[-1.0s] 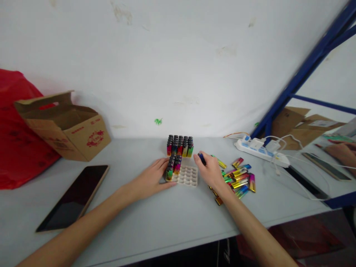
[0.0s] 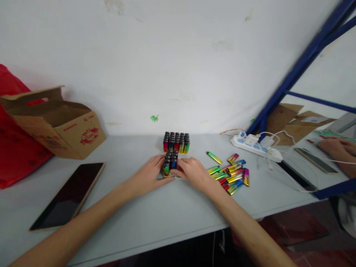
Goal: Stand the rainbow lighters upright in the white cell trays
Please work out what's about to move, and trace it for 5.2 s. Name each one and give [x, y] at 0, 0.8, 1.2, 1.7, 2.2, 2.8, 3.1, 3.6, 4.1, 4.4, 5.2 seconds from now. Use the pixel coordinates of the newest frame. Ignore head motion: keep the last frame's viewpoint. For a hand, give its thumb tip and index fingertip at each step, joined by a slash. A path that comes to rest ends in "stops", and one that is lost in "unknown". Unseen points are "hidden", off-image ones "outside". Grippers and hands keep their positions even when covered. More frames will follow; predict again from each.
green and gold lighter: [215, 158] [207, 147] [195, 157] [188, 157] [175, 169] stops
green and gold lighter: hidden hidden hidden hidden hidden hidden hidden hidden hidden [201, 157] [198, 148]
blue and gold lighter: [240, 162] [240, 162] [240, 162] [240, 162] [240, 162] [240, 162] [236, 159] [228, 154] [224, 152] stops
red and gold lighter: [233, 159] [233, 159] [233, 159] [233, 159] [233, 159] [233, 159] [228, 156] [221, 152] [217, 149] stops
green and gold lighter: hidden hidden hidden hidden hidden hidden hidden [200, 161] [195, 155] stops
right hand: [167, 172]/[177, 172] [198, 143]/[201, 153] [183, 151]/[193, 164] [182, 156]/[189, 164] [169, 170]/[181, 175] [166, 173]/[176, 175] [211, 168]/[211, 157] [207, 168]/[206, 157] [198, 165]/[200, 153] [206, 160]/[202, 152] [188, 138]/[191, 146]

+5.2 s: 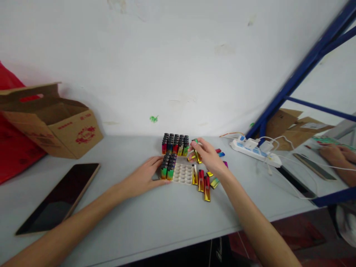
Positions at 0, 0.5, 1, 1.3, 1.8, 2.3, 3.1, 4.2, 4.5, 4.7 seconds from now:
green and gold lighter: [197, 151] [200, 152] [185, 160] [178, 159] [175, 160] [176, 162] stops
blue and gold lighter: [221, 155] [221, 155] [221, 155] [221, 155] [221, 155] [219, 151] [217, 145] [190, 154] [186, 165] [181, 162]
left hand: [171, 181]/[170, 162] [167, 187]/[167, 166] [166, 186]/[166, 165] [166, 185]/[166, 165] [166, 184]/[166, 165] [165, 182]/[164, 164] [166, 183]/[165, 165] stops
right hand: [187, 141]/[190, 149] [190, 148]/[198, 159] [176, 152]/[184, 163] [172, 158]/[178, 163] [170, 165]/[175, 166] [213, 146]/[212, 147] [210, 145]/[211, 140] [180, 152]/[185, 160] [176, 161]/[187, 169] [174, 162]/[183, 170]

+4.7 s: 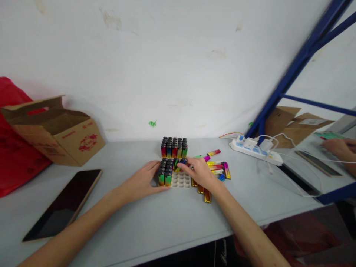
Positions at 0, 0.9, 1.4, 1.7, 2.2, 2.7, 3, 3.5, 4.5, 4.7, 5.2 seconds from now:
red and gold lighter: hidden [212, 154] [212, 142] [198, 153] [186, 161] [190, 153] [184, 165] [178, 168] [176, 171] stops
purple and gold lighter: [226, 171] [226, 171] [226, 171] [226, 171] [226, 171] [226, 171] [226, 171] [226, 171] [226, 171] [227, 169] [216, 144]
right hand: [175, 165]/[183, 172] [213, 150]/[209, 148] [212, 143]/[209, 145] [193, 143]/[197, 152] [181, 148]/[187, 167] [187, 150]/[184, 156] [179, 159]/[184, 164] [171, 170]/[179, 172] [226, 149]/[224, 151] [225, 164]/[226, 162] [209, 142]/[211, 148]

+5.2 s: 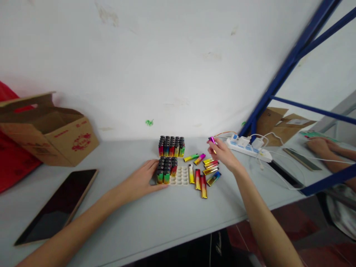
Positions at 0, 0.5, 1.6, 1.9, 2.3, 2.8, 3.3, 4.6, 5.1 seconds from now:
purple and gold lighter: [212, 143] [190, 159] [174, 173] stops
silver and gold lighter: [209, 161] [209, 161] [209, 161] [209, 161] [209, 161] [209, 161] [223, 146] [187, 160] [175, 176]
right hand: [205, 142]/[206, 147] [179, 156]/[189, 166] [167, 175]/[180, 179] [164, 180]/[176, 179] [196, 150]/[200, 159] [212, 161]/[213, 162] [219, 139]/[221, 137] [182, 158]/[183, 163] [169, 176]/[182, 177]

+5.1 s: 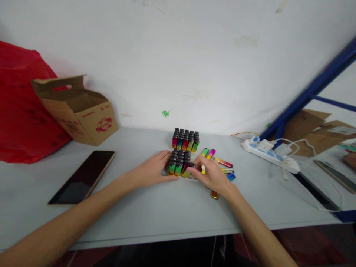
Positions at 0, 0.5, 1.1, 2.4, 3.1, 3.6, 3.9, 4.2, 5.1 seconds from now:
red and gold lighter: [225, 163] [225, 163] [225, 163] [228, 160] [209, 137] [201, 150] [205, 148] [201, 155] [193, 159]
left hand: [179, 179]/[179, 161] [178, 178]/[179, 161] [178, 177]/[177, 159] [172, 178]/[173, 154] stops
right hand: [182, 168]/[194, 171] [178, 170]/[190, 173] [217, 150]/[215, 150] [221, 161]/[225, 163] [198, 136]/[198, 140] [195, 139]/[196, 156] [200, 137]/[196, 155] [192, 148]/[194, 151] [194, 154]/[196, 154]

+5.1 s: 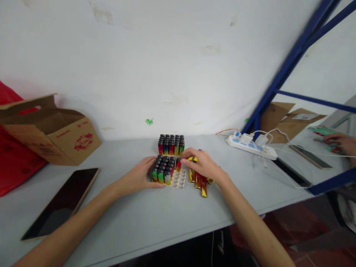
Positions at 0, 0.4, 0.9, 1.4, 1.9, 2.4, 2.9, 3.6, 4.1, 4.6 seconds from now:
purple and gold lighter: hidden [198, 156] [204, 146] [196, 149] [199, 152] [195, 155] [187, 156] [179, 166] stops
right hand: [181, 158]/[183, 157] [199, 150]/[200, 147] [199, 143]/[199, 143] [186, 144]/[193, 153] [187, 146]/[196, 159] [184, 152]/[194, 162] [181, 154]/[188, 161] [172, 167]/[187, 172] [201, 142]/[199, 141] [215, 151]/[214, 149]

